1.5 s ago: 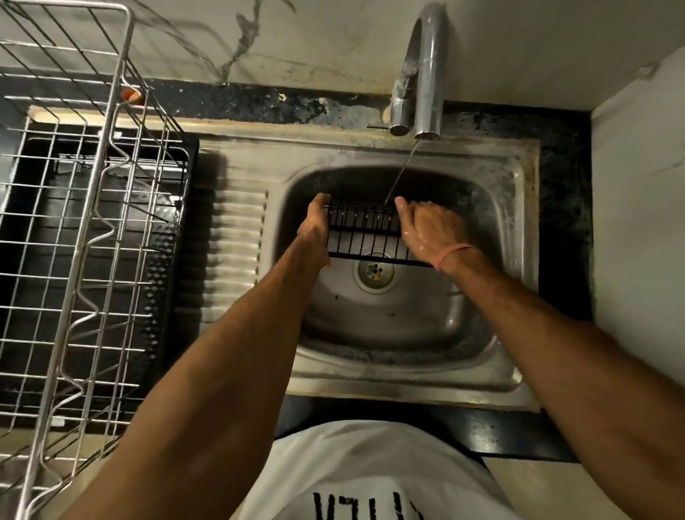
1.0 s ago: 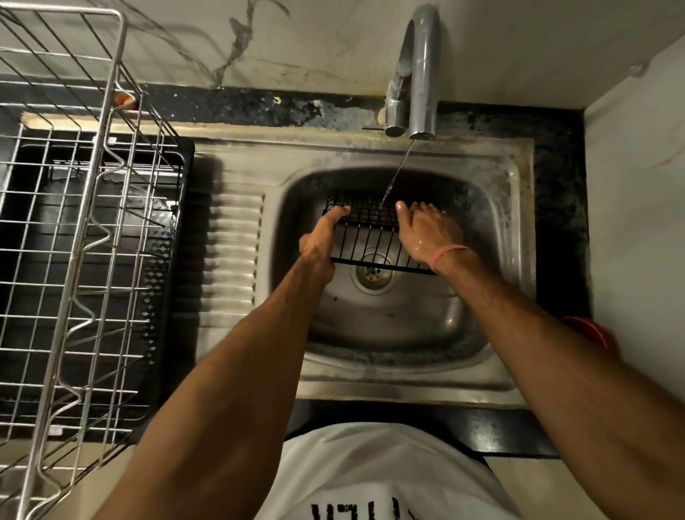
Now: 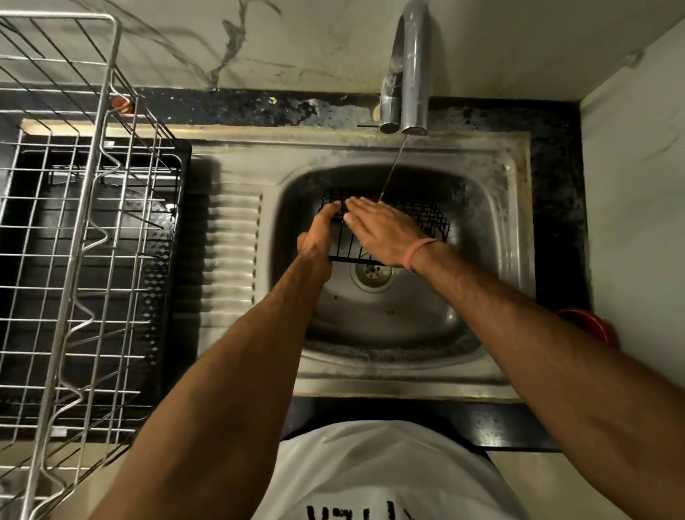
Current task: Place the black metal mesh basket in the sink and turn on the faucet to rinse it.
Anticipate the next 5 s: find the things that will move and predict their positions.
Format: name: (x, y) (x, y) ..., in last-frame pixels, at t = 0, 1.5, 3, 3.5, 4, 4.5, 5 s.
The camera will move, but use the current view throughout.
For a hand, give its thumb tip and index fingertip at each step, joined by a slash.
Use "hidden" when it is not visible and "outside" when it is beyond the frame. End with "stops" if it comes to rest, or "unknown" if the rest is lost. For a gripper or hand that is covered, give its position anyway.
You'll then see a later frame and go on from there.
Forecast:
black wire mesh basket: (385, 229) (389, 231) (393, 232) (387, 210) (390, 222) (390, 227) (391, 229)
left hand: (342, 204)/(322, 228) (350, 205)/(344, 223) (360, 203)/(341, 219) (352, 198)/(332, 181) (346, 203)/(331, 174) (364, 221)/(356, 193) (365, 218)/(356, 195)
right hand: (349, 216)/(351, 201) (358, 214)/(358, 201) (386, 202)/(394, 213) (381, 194)/(380, 181) (377, 207)/(395, 182) (375, 225)/(384, 193) (405, 220)/(419, 191)

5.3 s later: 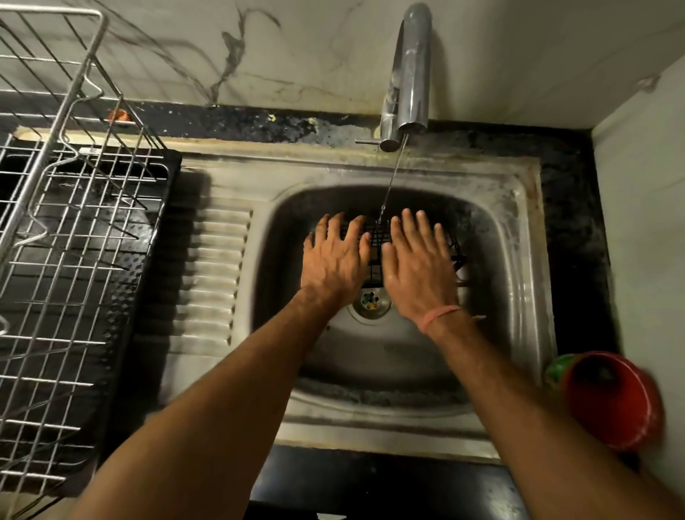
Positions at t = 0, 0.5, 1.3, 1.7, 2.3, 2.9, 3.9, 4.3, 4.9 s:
right hand: (389, 245)/(399, 219) (379, 257)/(388, 222) (388, 245)/(407, 213) (379, 248)/(389, 216) (394, 240)/(405, 208) (386, 249)/(394, 213) (401, 237)/(407, 206) (396, 234)/(411, 203) (415, 235)/(424, 205)

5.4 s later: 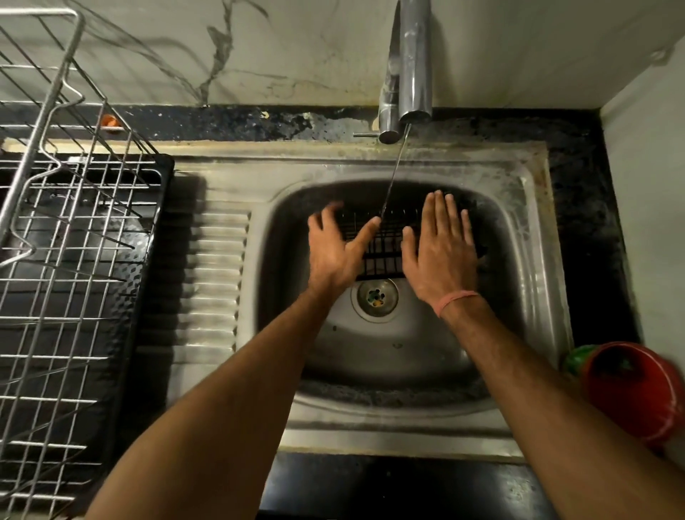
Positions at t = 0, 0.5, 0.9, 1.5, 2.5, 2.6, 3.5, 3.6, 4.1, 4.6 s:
black wire mesh basket: (397, 243) (391, 231) (367, 230) (366, 225) (370, 227) (367, 228) (372, 231) stops
left hand: (375, 219)/(345, 203) (401, 185)/(373, 175) (376, 178)/(371, 159) (378, 158)/(373, 175) (378, 155)/(368, 183) (380, 155)/(369, 181) (394, 158)/(379, 181) (390, 159)/(378, 179) (389, 148)/(382, 165) (374, 169)/(369, 180)
right hand: (411, 227)/(436, 196) (422, 214)/(418, 204) (404, 173)/(379, 185) (385, 174)/(387, 174) (390, 180)/(391, 185) (390, 195)/(395, 192) (396, 183)/(397, 169) (395, 183)/(397, 168) (404, 159)/(402, 181) (380, 170)/(380, 186)

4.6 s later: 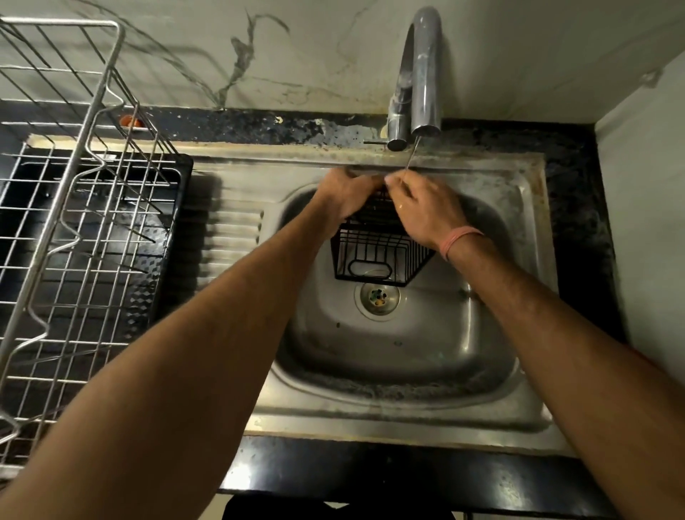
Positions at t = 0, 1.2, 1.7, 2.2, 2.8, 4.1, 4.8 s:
black wire mesh basket: (382, 231) (424, 226) (406, 223) (397, 248) (398, 256) stops
left hand: (382, 174)/(377, 185) (414, 237)/(400, 191) (366, 223)/(384, 176) (336, 238)/(346, 209) (337, 247)/(334, 223) (330, 258)/(333, 238) (334, 219)/(331, 238)
right hand: (389, 175)/(387, 190) (460, 190)/(450, 200) (428, 203)/(431, 164) (455, 227)/(447, 203) (441, 253)/(447, 245) (450, 261)/(459, 245) (389, 258)/(388, 254)

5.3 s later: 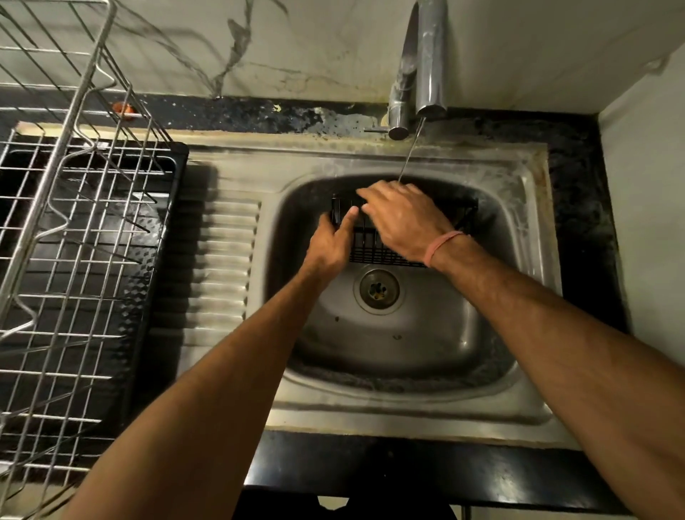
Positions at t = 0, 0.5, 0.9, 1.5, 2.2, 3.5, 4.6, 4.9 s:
black wire mesh basket: (398, 229) (392, 228) (398, 237) (401, 253) (404, 251) (381, 274) (390, 270) (390, 271)
left hand: (354, 208)/(337, 209) (345, 188)/(322, 210) (339, 187)/(329, 206) (372, 199)/(345, 188) (385, 175)/(387, 177) (399, 238)/(414, 220) (347, 282)/(352, 260) (349, 279)/(350, 257)
right hand: (369, 205)/(364, 188) (366, 230)/(385, 193) (358, 248)/(372, 181) (406, 210)/(406, 202) (453, 216)/(438, 219) (422, 221)/(397, 231) (418, 250)/(431, 227) (420, 129)/(412, 135)

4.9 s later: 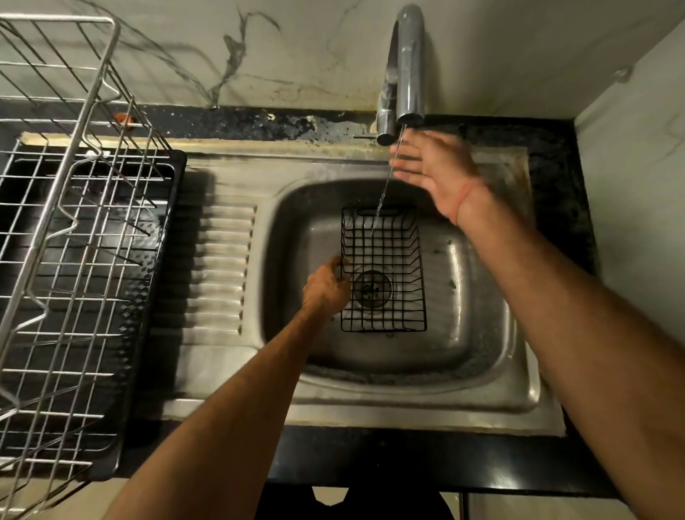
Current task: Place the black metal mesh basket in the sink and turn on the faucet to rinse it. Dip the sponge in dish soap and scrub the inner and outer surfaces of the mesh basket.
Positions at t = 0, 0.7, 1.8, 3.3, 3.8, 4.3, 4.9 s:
green sponge: hidden hidden hidden hidden hidden (571, 359) (541, 288)
chrome faucet handle: (380, 136) (380, 136) (385, 134) (396, 132) stops
left hand: (343, 278)/(344, 257) (352, 231)/(340, 217) (402, 154)/(399, 102) (597, 407)/(614, 329) (596, 399)/(608, 325) (586, 398)/(595, 319) (464, 321)/(450, 265)
right hand: (406, 134)/(400, 140) (387, 204)/(385, 203) (428, 155)/(430, 146) (588, 338)/(595, 325) (587, 354)/(581, 331) (583, 364)/(570, 342) (543, 297)/(543, 275)

